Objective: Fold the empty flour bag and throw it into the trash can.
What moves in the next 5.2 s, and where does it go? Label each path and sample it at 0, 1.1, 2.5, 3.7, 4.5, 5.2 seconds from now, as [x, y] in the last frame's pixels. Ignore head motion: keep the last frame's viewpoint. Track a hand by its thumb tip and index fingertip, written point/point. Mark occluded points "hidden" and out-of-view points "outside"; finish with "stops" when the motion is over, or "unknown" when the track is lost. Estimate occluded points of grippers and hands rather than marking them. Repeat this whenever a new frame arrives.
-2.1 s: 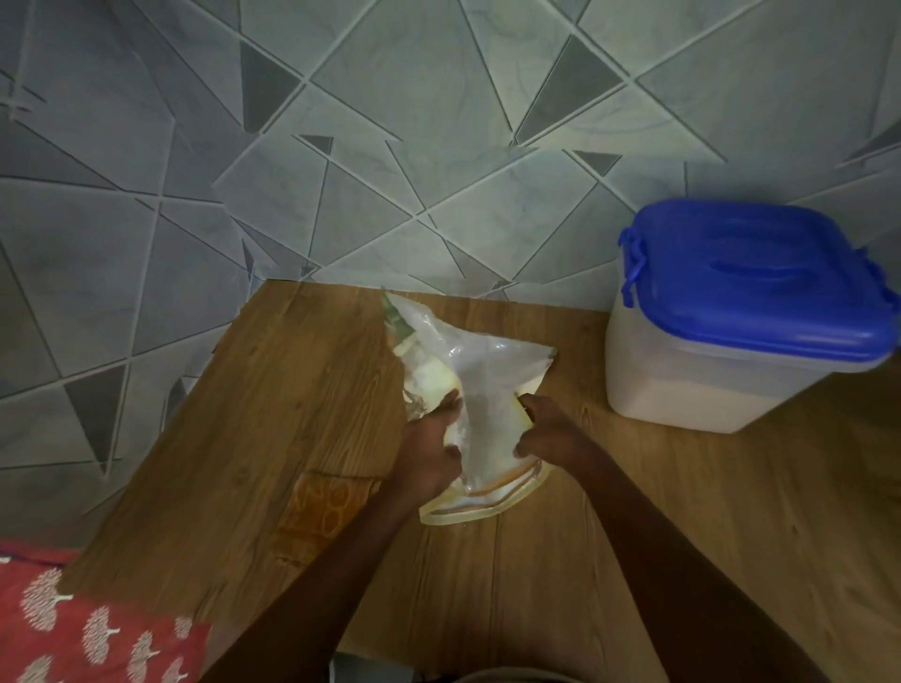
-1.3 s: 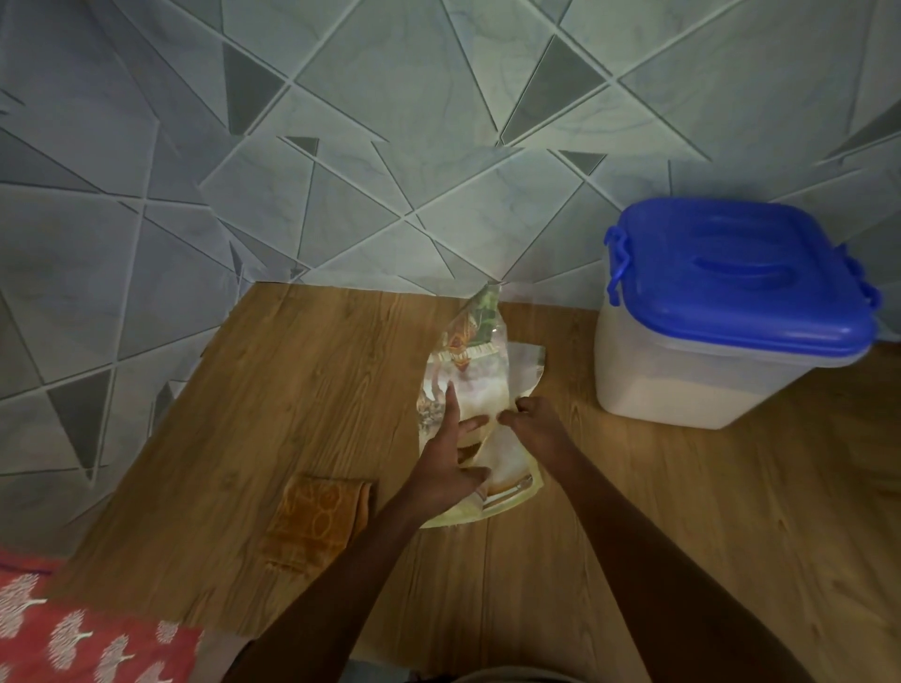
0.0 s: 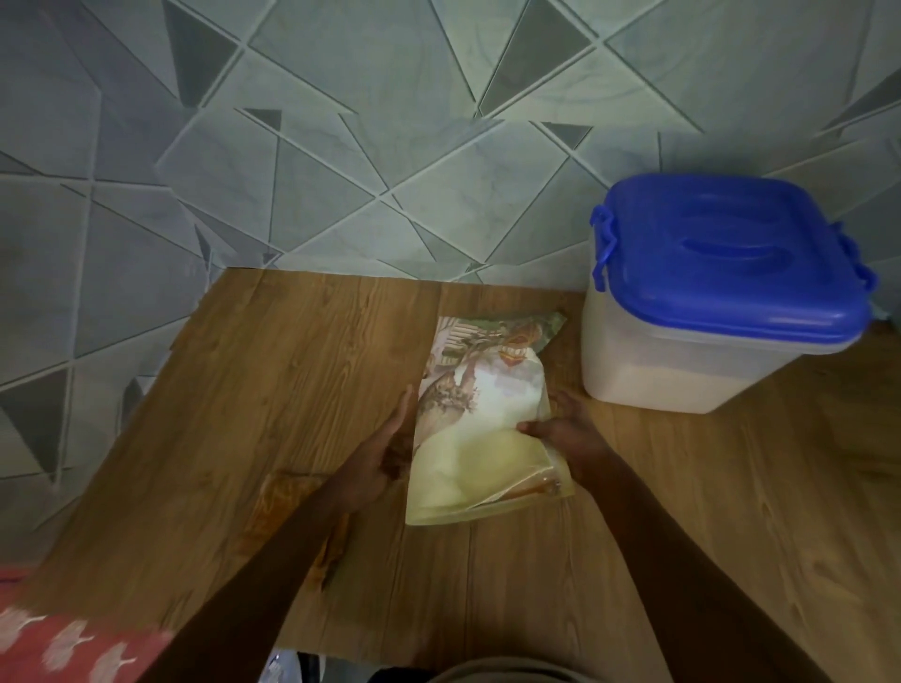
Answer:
pale yellow printed flour bag: [481, 420] [483, 439] [468, 410] [426, 512] outside [249, 672]
left hand: [414, 464]/[415, 391] [433, 478]/[451, 433] [422, 455]/[414, 443] [377, 557]/[359, 531] outside outside
right hand: [517, 434]/[535, 399] [508, 444]/[539, 382] [506, 432]/[518, 418] [465, 513]/[469, 500] outside [270, 665]/[265, 657]

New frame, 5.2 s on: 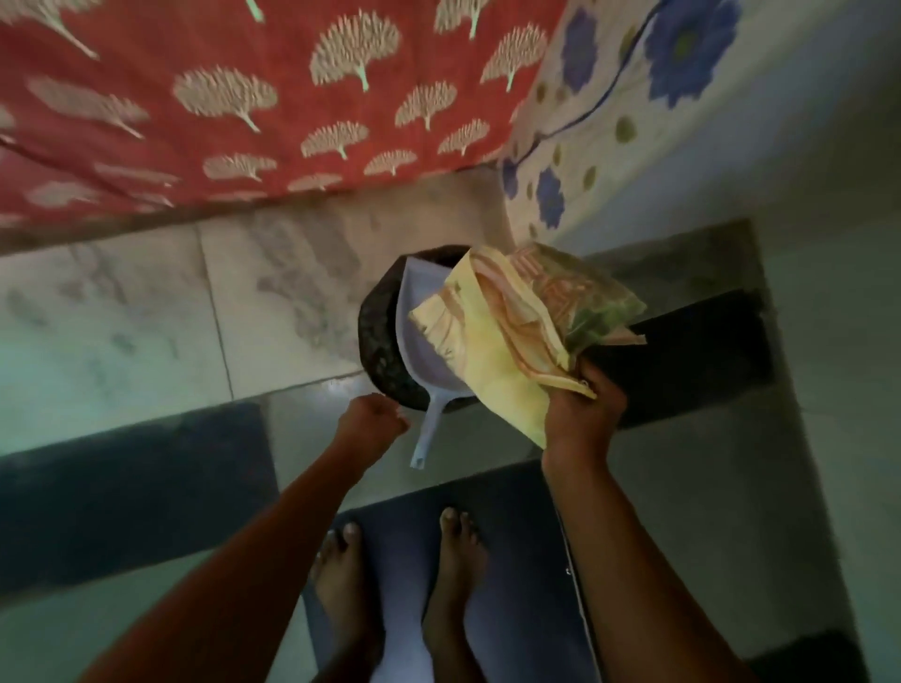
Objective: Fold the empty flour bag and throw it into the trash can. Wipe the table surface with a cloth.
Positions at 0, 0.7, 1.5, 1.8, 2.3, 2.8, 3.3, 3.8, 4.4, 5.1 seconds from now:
pale yellow printed flour bag: [524, 331] [545, 332] [441, 323] [443, 339] [468, 354] stops
lavender plastic dustpan: [425, 345] [378, 298] [342, 263] [365, 273] [408, 256] hidden hidden hidden hidden hidden
left hand: [409, 421]/[402, 423] [372, 427]/[365, 418] [347, 385]/[349, 373] [382, 383]/[373, 376] [357, 421]/[365, 391] unknown
right hand: [553, 366]/[555, 348] [563, 376]/[567, 362] [458, 333]/[453, 323] [448, 341]/[455, 334] [498, 348]/[499, 331] unknown

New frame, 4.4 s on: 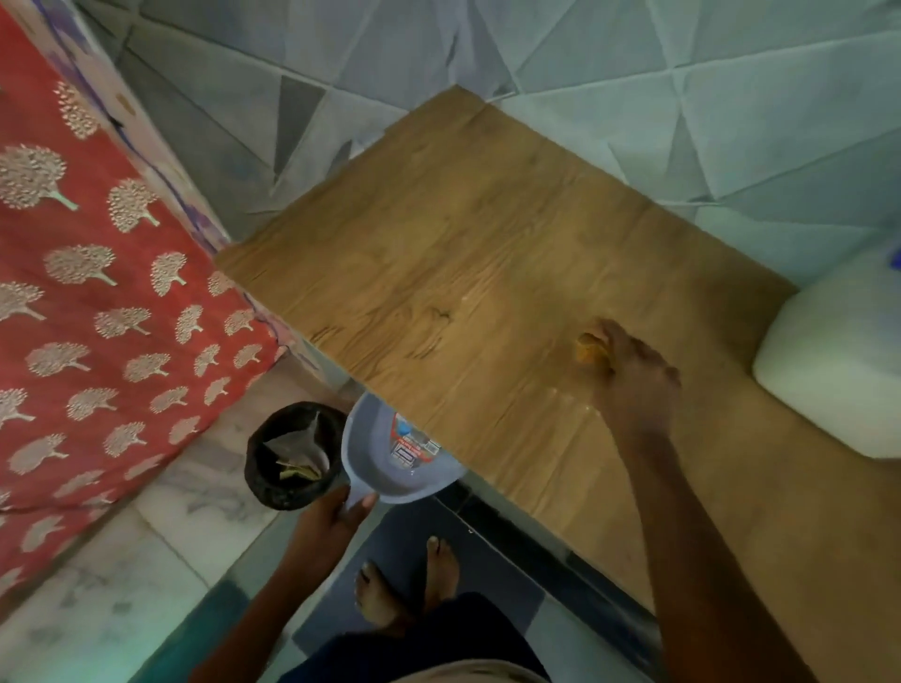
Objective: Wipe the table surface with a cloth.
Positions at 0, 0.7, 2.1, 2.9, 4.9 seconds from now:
orange cloth: [597, 349] [443, 430] [578, 268] [559, 209] hidden
lavender plastic dustpan: [397, 451] [409, 468] [418, 458] [394, 436] [424, 467]
left hand: [373, 496]/[367, 512] [392, 513]/[375, 537] [416, 498]/[405, 525] [392, 480]/[377, 507] [414, 514]/[408, 536]
right hand: [595, 360]/[611, 326] [455, 448]/[449, 412] [586, 281]/[593, 273] [565, 226]/[570, 211] unknown

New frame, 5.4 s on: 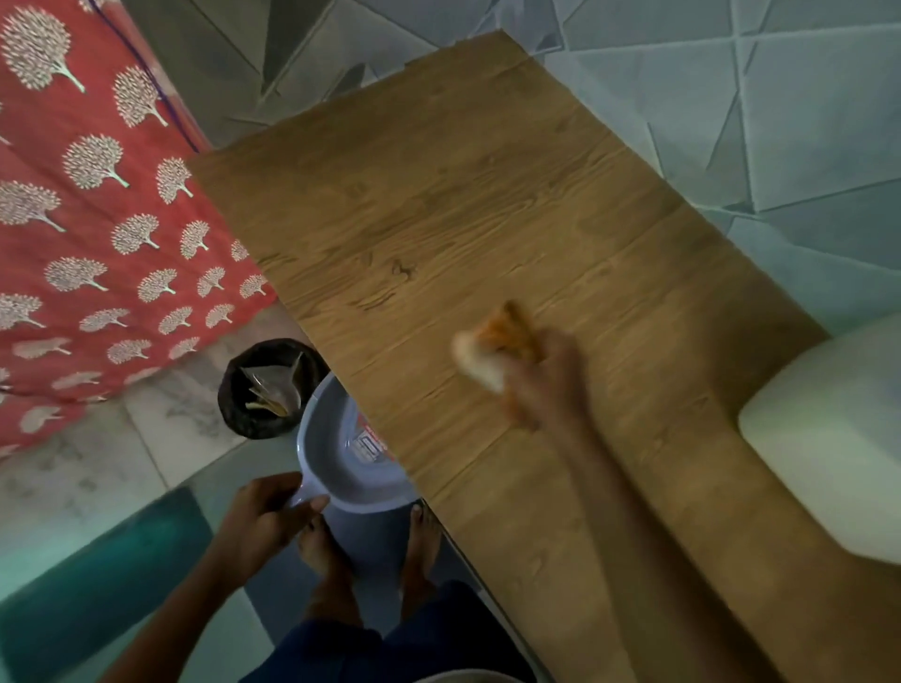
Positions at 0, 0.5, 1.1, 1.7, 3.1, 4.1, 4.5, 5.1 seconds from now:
orange cloth: [500, 349] [418, 448] [556, 408] [749, 558] [441, 549] outside [751, 622] outside
lavender plastic dustpan: [352, 451] [366, 472] [395, 515] [430, 571] [409, 555] [498, 654] outside outside
left hand: [327, 496]/[302, 520] [349, 509]/[334, 531] [365, 559]/[338, 588] [396, 627]/[368, 649] [404, 591]/[397, 622] outside outside outside
right hand: [477, 344]/[498, 348] [416, 471]/[398, 430] [550, 432]/[560, 398] [730, 561]/[754, 550] [453, 566]/[427, 529] outside/[683, 679] [717, 643]/[718, 586] outside

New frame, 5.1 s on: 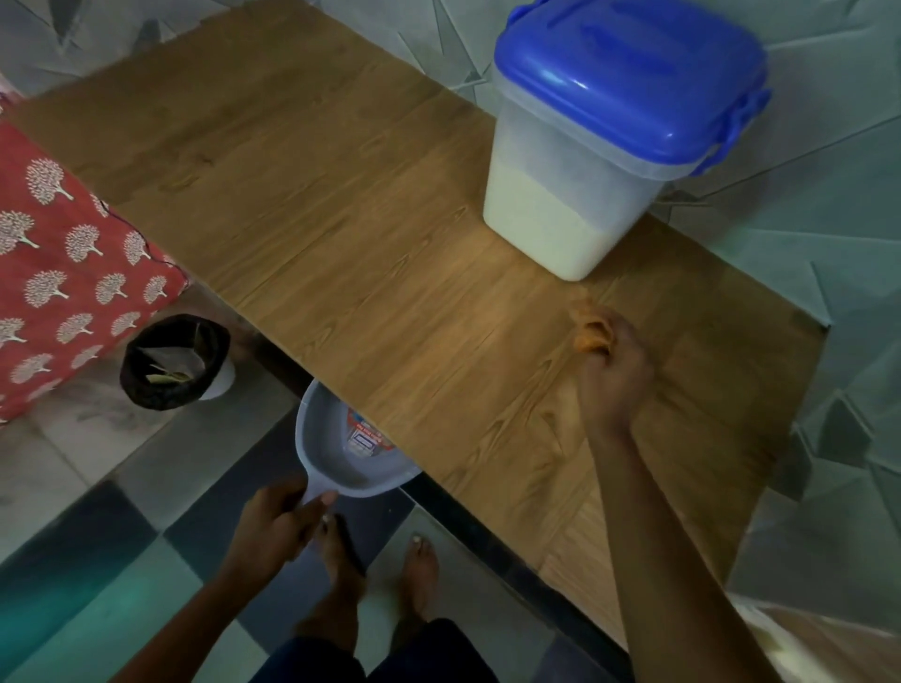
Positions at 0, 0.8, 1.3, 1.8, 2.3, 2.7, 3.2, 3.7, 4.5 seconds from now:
orange cloth: [593, 327] [507, 416] [491, 447] [682, 364] [460, 487] [652, 405] [537, 543] [651, 484] [656, 503]
lavender plastic dustpan: [349, 444] [378, 474] [425, 526] [439, 523] [439, 527] [444, 524] [458, 542] [477, 565] [502, 592]
left hand: [332, 491]/[312, 528] [361, 524]/[339, 565] [399, 576]/[393, 605] [421, 574]/[409, 603] [430, 562]/[420, 591] [433, 566]/[420, 598] [439, 594]/[422, 628] [467, 629]/[455, 672] [496, 665]/outside
right hand: [596, 342]/[591, 314] [506, 424]/[493, 400] [492, 487]/[454, 452] [685, 376]/[679, 350] [475, 506]/[436, 483] [654, 414]/[650, 387] [557, 557]/[527, 522] [609, 497]/[615, 459] [614, 522]/[606, 481]

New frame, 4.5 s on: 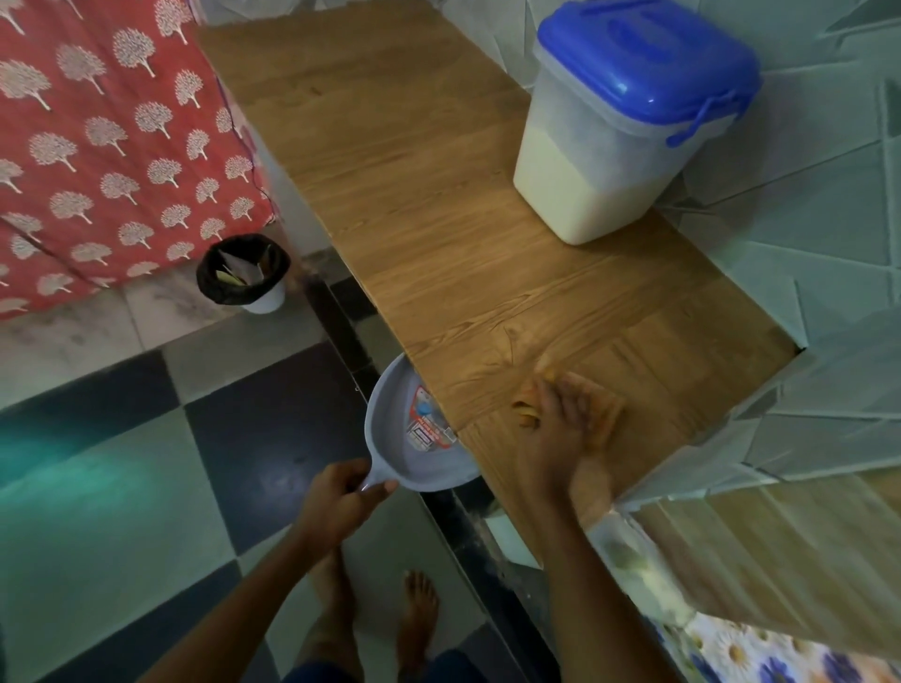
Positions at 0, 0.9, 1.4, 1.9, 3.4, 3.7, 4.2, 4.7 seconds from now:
orange cloth: [569, 406] [301, 322] [205, 197] [195, 143] [251, 218] [260, 236] [257, 243] [225, 211]
lavender plastic dustpan: [420, 430] [244, 378] [141, 253] [136, 180] [214, 226] [229, 244] [235, 256] [201, 211]
left hand: [395, 479]/[380, 500] [221, 442]/[203, 464] [115, 304]/[96, 323] [132, 205]/[129, 218] [203, 246]/[204, 254] [219, 269]/[222, 271] [224, 280]/[224, 289] [189, 226]/[194, 230]
right hand: [527, 405]/[535, 384] [312, 343]/[297, 316] [214, 214]/[196, 179] [202, 151]/[187, 126] [254, 223]/[248, 208] [264, 241]/[258, 225] [260, 248]/[255, 234] [226, 219]/[221, 198]

